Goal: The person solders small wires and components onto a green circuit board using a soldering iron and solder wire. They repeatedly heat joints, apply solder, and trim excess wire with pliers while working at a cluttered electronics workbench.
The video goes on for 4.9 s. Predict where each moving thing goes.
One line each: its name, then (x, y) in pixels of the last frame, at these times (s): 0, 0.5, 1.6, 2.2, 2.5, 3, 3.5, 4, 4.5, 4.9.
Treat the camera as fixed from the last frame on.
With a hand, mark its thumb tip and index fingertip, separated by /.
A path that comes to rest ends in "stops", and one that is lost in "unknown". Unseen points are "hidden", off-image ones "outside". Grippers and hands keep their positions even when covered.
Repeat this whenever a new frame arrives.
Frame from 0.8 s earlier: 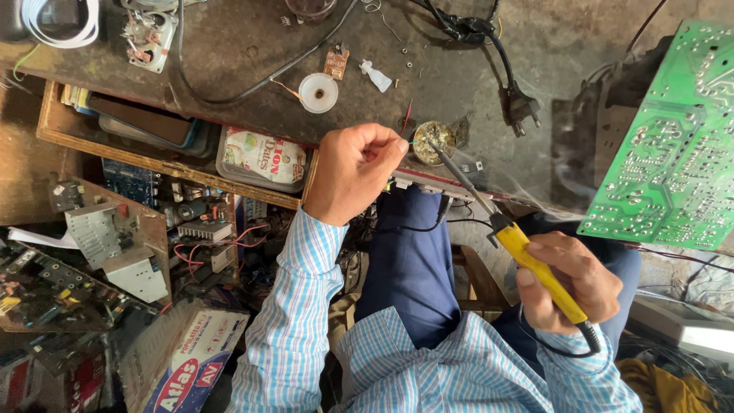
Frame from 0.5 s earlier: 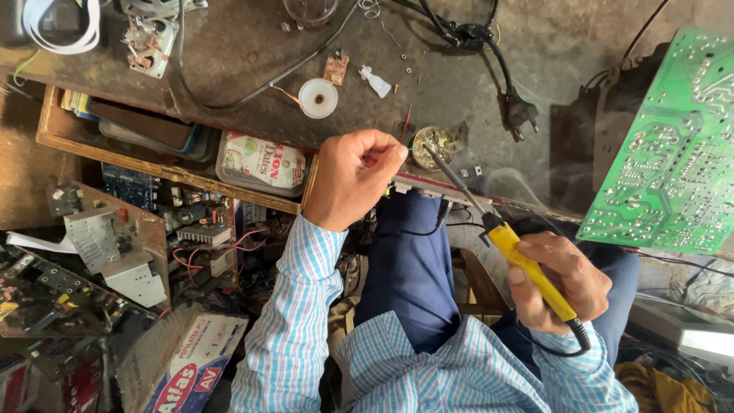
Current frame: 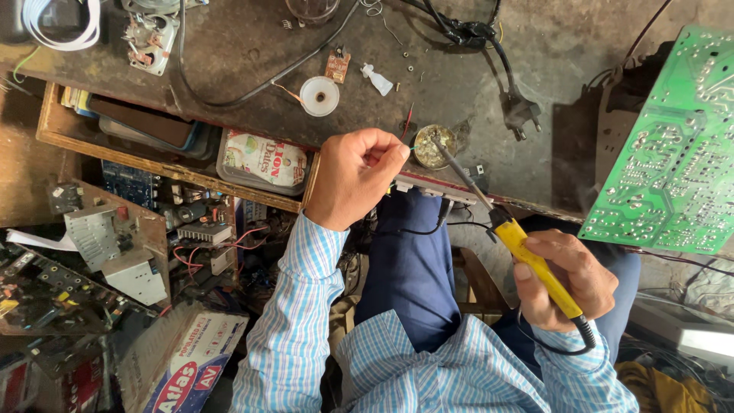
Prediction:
yellow soldering iron: (510, 235) (626, 331) outside outside outside outside outside outside (642, 368) (613, 332)
short green wire: hidden hidden (573, 324) (575, 326) (574, 331) (573, 331) (570, 331) (550, 312) (456, 220) (453, 178)
left hand: (403, 148)/(400, 149) (412, 211)/(405, 209) (563, 329)/(551, 325) (561, 332)/(550, 325) (563, 336)/(552, 329) (561, 336)/(550, 331) (556, 337)/(547, 331) (533, 315)/(524, 309) (448, 225)/(440, 220) (459, 181)/(445, 161)
right hand: (526, 257)/(543, 242) (648, 373)/(666, 348) outside outside outside outside outside outside (671, 411)/(692, 389) (638, 371)/(652, 348)

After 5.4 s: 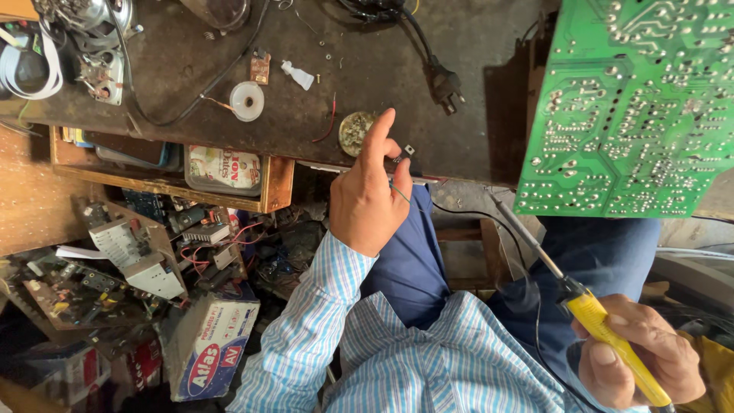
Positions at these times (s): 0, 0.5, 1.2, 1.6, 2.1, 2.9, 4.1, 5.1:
yellow soldering iron: (583, 305) (600, 319) (617, 337) outside outside hidden hidden hidden
short green wire: (400, 194) (415, 187) (421, 193) (427, 186) (433, 179) (360, 282) (448, 396) (634, 354)
small black transistor with metal tab: (408, 150) (408, 150) (408, 150) (408, 150) (435, 152) (379, 252) (486, 356) (676, 327)
wooden tool drawer with round knob: (620, 210) (620, 210) (620, 210) (620, 210) (620, 210) (620, 210) (630, 222) (648, 275)
left hand: (406, 164)/(382, 110) (431, 208)/(409, 149) (406, 198)/(401, 188) (433, 187)/(407, 167) (443, 160)/(428, 151) (378, 262)/(370, 253) (486, 367)/(476, 357) (670, 330)/(667, 317)
right hand: (607, 342)/(623, 318) (624, 355)/(643, 335) (647, 397)/(655, 371) (701, 393)/(704, 373) (693, 365)/outside (546, 152)/(577, 137) (613, 200)/(609, 186) (664, 355)/(718, 357)

